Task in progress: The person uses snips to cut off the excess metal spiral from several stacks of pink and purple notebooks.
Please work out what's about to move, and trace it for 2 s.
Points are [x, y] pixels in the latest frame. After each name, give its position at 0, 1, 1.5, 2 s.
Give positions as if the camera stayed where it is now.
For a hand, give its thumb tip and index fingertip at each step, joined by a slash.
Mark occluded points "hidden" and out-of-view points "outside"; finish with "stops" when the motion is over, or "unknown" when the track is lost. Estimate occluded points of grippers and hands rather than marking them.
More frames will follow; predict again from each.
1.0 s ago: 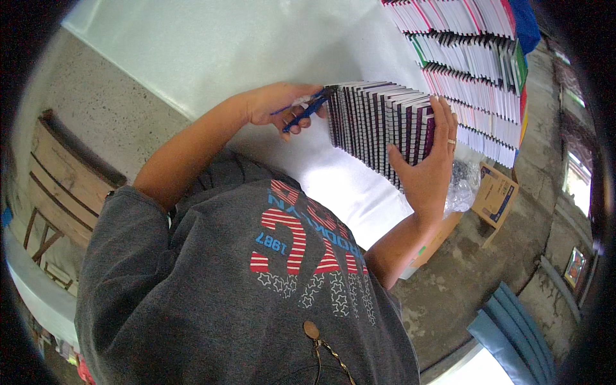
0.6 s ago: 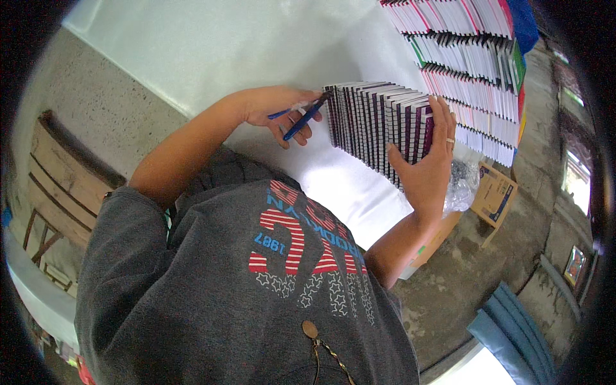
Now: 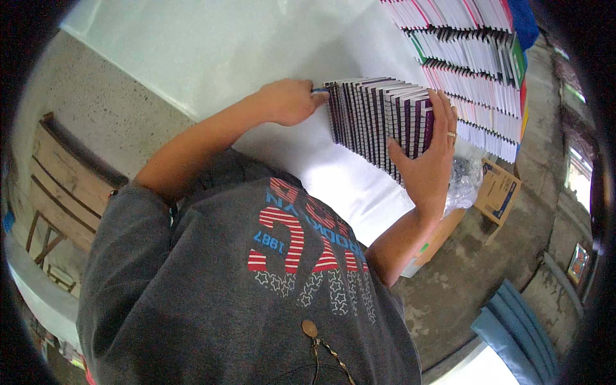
blue-handled snips: [319, 90] [305, 105] [301, 100] [299, 100]
left hand: [328, 97]/[310, 92] [319, 83]/[316, 115] [311, 85]/[314, 114] [310, 83]/[308, 110]

